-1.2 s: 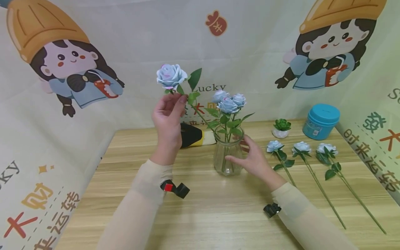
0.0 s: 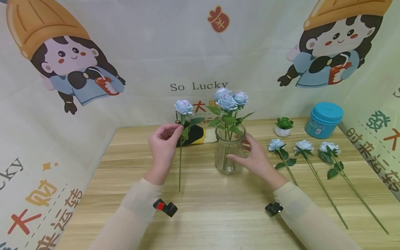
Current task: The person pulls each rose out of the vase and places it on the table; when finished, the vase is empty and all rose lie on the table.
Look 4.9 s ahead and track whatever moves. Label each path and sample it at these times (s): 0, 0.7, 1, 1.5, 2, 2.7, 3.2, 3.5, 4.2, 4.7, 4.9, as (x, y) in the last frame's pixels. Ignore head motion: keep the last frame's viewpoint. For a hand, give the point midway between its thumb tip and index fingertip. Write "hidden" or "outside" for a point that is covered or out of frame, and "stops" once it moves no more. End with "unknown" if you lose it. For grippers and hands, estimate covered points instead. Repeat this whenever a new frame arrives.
light blue artificial rose: (182, 137) (189, 163) (191, 170) (194, 174) (196, 175) (200, 175) stops
left hand: (178, 126) (185, 149) (188, 155) (191, 160) (193, 162) (194, 155) (205, 135) (210, 122) (217, 118) (222, 124) (221, 125)

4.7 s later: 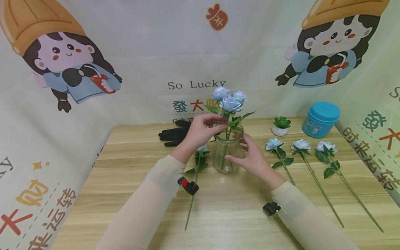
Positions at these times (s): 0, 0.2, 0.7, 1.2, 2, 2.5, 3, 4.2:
light blue artificial rose: (229, 125) (227, 125) (225, 125) (215, 117) (177, 109) (163, 128) (158, 146) (165, 178)
left hand: (220, 123) (219, 124) (216, 124) (204, 108) (167, 100) (157, 116) (155, 135) (166, 165)

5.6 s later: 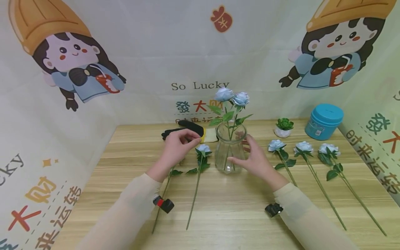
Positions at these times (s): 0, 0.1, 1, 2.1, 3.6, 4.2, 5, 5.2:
light blue artificial rose: (227, 121) (227, 121) (229, 120) (227, 121) (221, 119) (214, 104) (195, 75) (187, 73)
left hand: (196, 138) (203, 135) (224, 122) (220, 120) (215, 115) (206, 101) (188, 76) (181, 74)

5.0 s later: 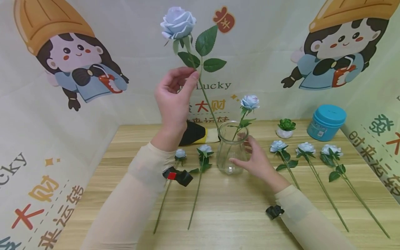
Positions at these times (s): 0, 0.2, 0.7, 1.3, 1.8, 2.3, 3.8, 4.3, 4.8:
light blue artificial rose: (198, 75) (190, 73) (185, 99) (167, 128) (147, 153) (144, 173) (149, 171) stops
left hand: (191, 76) (184, 74) (180, 99) (162, 123) (146, 148) (144, 166) (191, 133) (221, 121) (232, 121)

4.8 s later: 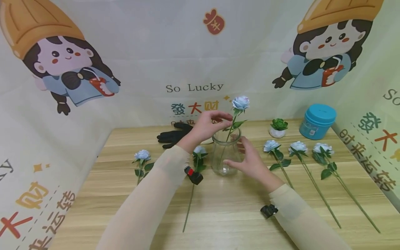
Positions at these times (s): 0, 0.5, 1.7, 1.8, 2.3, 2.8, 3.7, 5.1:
light blue artificial rose: (232, 127) (233, 126) (221, 122) (219, 121) (208, 108) (180, 86) (168, 108) (109, 167)
left hand: (225, 121) (227, 122) (214, 115) (212, 114) (198, 101) (170, 82) (161, 102) (113, 153)

